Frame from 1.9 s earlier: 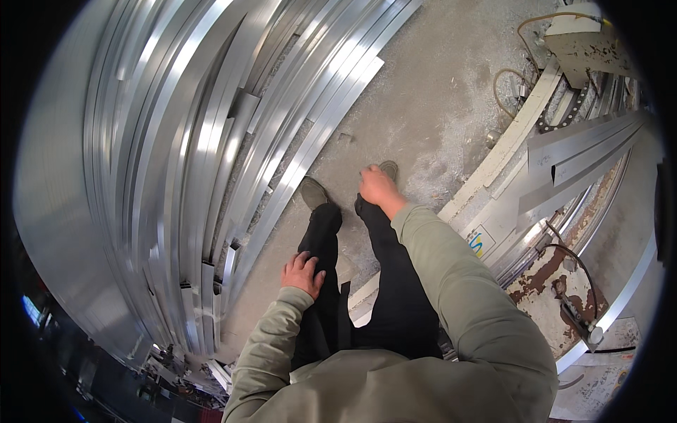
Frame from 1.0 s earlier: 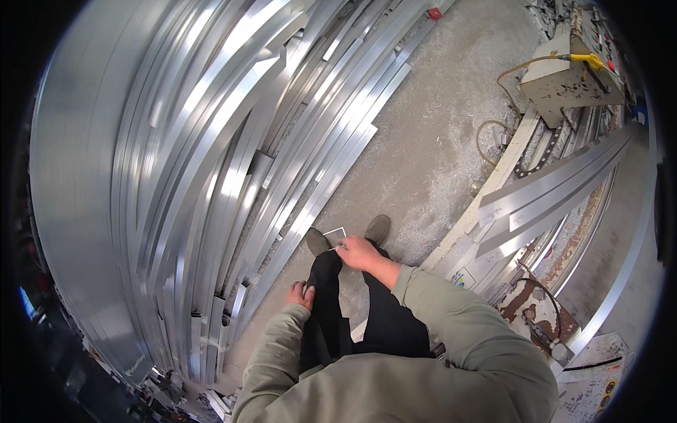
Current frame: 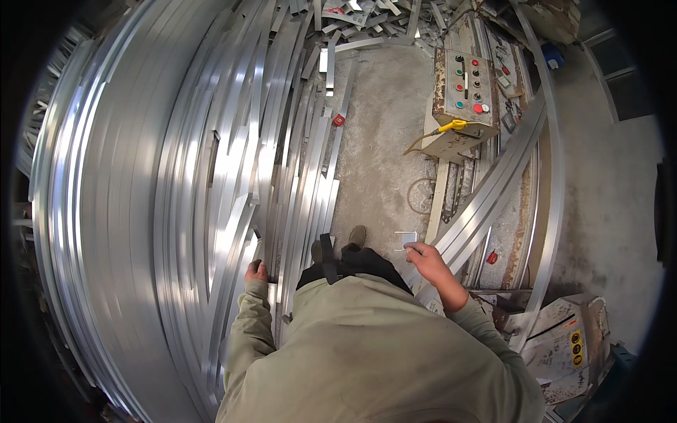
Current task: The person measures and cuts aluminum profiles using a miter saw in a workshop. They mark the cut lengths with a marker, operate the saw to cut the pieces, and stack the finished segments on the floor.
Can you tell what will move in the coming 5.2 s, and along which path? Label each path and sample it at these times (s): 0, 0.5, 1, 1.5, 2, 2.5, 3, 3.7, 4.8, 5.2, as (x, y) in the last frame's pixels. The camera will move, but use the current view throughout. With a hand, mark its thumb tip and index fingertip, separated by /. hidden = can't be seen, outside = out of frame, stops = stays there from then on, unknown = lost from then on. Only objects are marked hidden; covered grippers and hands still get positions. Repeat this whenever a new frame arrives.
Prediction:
small aluminum offcut: (405, 241) (441, 121) (446, 33) outside outside hidden hidden hidden hidden hidden
long aluminum profile: (556, 148) (556, 148) (556, 148) (556, 148) (556, 148) (556, 148) (556, 148) (545, 120) (534, 71) (534, 72)
left hand: (263, 261)/(261, 260) (297, 174)/(292, 176) (312, 105)/(304, 109) outside/(345, 1) (356, 11)/(348, 15) outside/(374, 3) outside (525, 37)/(537, 38) (527, 44)/(536, 46) (528, 50)/(538, 52)
right hand: (407, 251)/(405, 247) (437, 135)/(432, 136) (443, 40)/(442, 41) outside outside outside (482, 32)/(481, 35) (495, 48)/(494, 53) (556, 151)/(552, 152) (559, 143)/(554, 150)

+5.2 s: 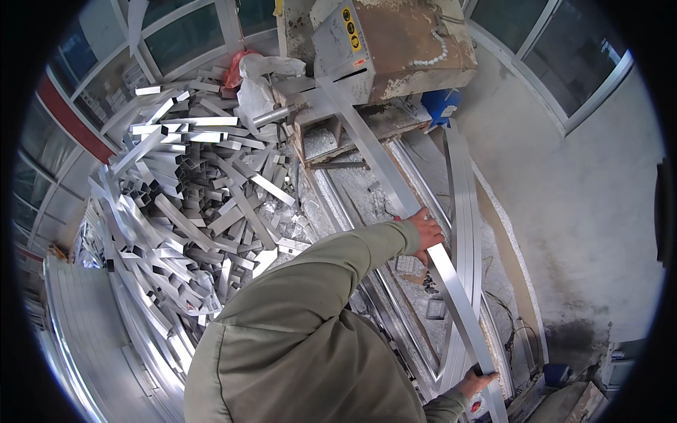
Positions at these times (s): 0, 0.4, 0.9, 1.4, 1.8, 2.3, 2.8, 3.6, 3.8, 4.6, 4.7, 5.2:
long aluminum profile: (444, 270) (442, 264) (441, 265) (441, 298) (454, 303) (471, 320) (479, 327) (487, 330) (483, 329) stops
left hand: (422, 263)/(440, 240) (417, 259)/(435, 236) (421, 264)/(439, 238) (423, 268)/(439, 244) (420, 254)/(439, 231) (417, 245)/(438, 224) (414, 240)/(435, 218) (419, 236)/(438, 213) (414, 233)/(434, 212) (412, 238)/(433, 216) stops
right hand: (498, 373)/(495, 367) (498, 368)/(493, 363) (496, 372)/(498, 370) (465, 387)/(459, 389) (332, 422)/outside (334, 409)/(332, 413) (333, 409)/(325, 410) outside outside stops

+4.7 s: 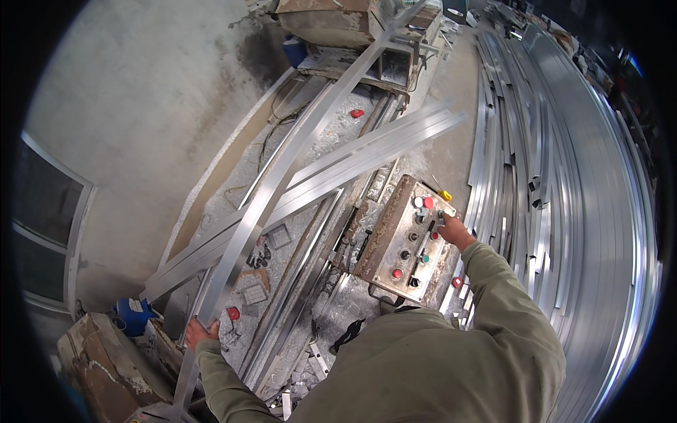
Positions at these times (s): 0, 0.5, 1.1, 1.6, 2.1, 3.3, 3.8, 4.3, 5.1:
long aluminum profile: (270, 185) (268, 187) (268, 188) (243, 243) (223, 275) (221, 282) (211, 301) (214, 303) (264, 199)
left hand: (218, 326)/(193, 318) (219, 325)/(193, 317) (219, 324)/(194, 316) (222, 320)/(199, 313) (222, 318)/(199, 314) (222, 318)/(200, 314) (224, 316)/(200, 311) (225, 311)/(202, 305) (221, 323)/(195, 315)
right hand: (441, 229)/(442, 213) (440, 228)/(442, 213) (440, 228)/(442, 213) (442, 222)/(441, 210) (435, 216)/(435, 209) (434, 235)/(435, 226) (314, 275)/(316, 272) (390, 261)/(395, 260) (416, 281)/(421, 276)

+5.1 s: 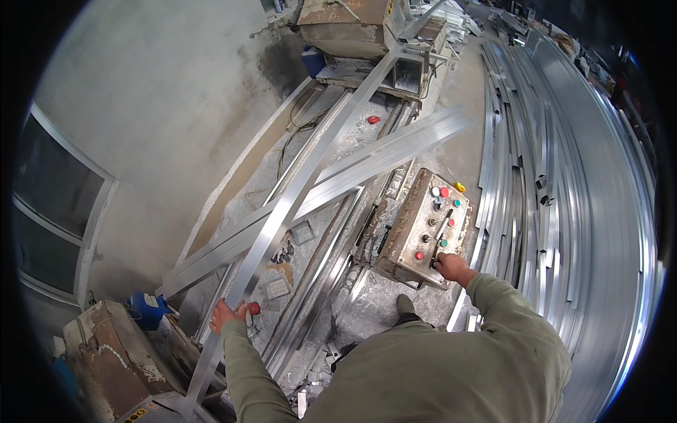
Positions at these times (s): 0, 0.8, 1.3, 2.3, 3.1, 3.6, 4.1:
long aluminum profile: (294, 190) (310, 184) (358, 199) (435, 194) (308, 215) (344, 178) (330, 163)
left hand: (246, 308)/(220, 300) (239, 316)/(217, 297) (280, 383)/(266, 362) (298, 382)/(272, 351) (264, 248)/(259, 223) (279, 230)/(272, 209) (282, 215)/(278, 199)
right hand: (435, 267)/(439, 263) (410, 286)/(415, 275) (375, 213)/(365, 218) (409, 176)/(394, 190) (413, 144)/(400, 146) (369, 158)/(364, 170) (338, 179)/(339, 191)

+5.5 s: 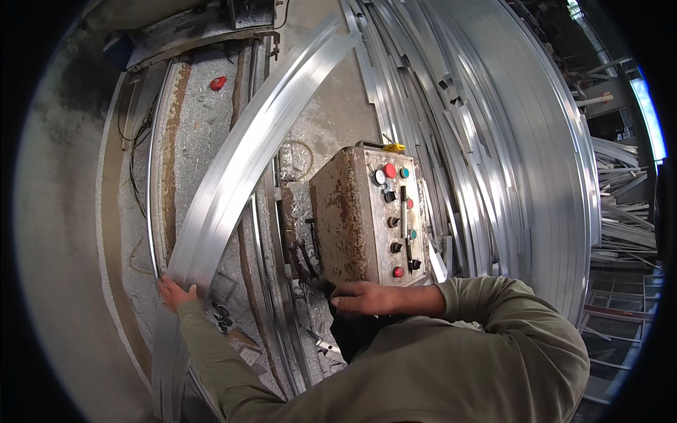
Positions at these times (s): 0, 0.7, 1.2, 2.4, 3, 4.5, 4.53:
long aluminum profile: (212, 180) (165, 218) stops
second long aluminum profile section: hidden hidden outside outside outside (262, 104) (249, 117)
left hand: (190, 287)/(164, 273) (317, 361)/(291, 367) (354, 358)/(335, 371) (330, 167)/(318, 174) (332, 164)/(323, 174) (418, 363)/(407, 368) (422, 363)/(412, 367)
right hand: (334, 301)/(334, 306) (457, 261)/(443, 258) (448, 169)/(438, 172) outside outside (252, 167)/(254, 169) (242, 158)/(244, 164)

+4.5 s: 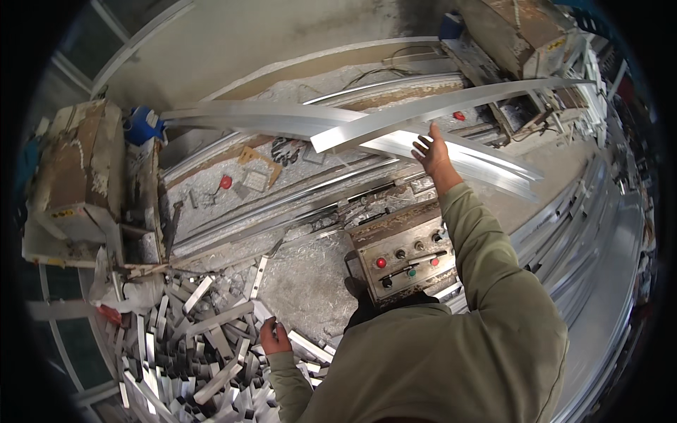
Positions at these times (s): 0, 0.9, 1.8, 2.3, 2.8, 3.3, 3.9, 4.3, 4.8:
second long aluminum profile section: (455, 99) (379, 132) (364, 108) (253, 135) (240, 164) (248, 172) (148, 230) (108, 241) (135, 205)
left hand: (283, 325)/(276, 317) (246, 352)/(246, 351) (220, 319)/(221, 320) (203, 296)/(203, 293) (179, 204)/(184, 208) (116, 236)/(111, 231) (125, 253)/(113, 244) (143, 222)/(140, 210) (144, 214)/(138, 199)
right hand: (427, 125)/(421, 134) (290, 165)/(303, 168) (291, 144)/(300, 152) (291, 138)/(286, 143) (297, 148)/(292, 151) (306, 144)/(299, 148) (204, 197)/(200, 204) (159, 206)/(158, 217) (263, 231)/(267, 237)

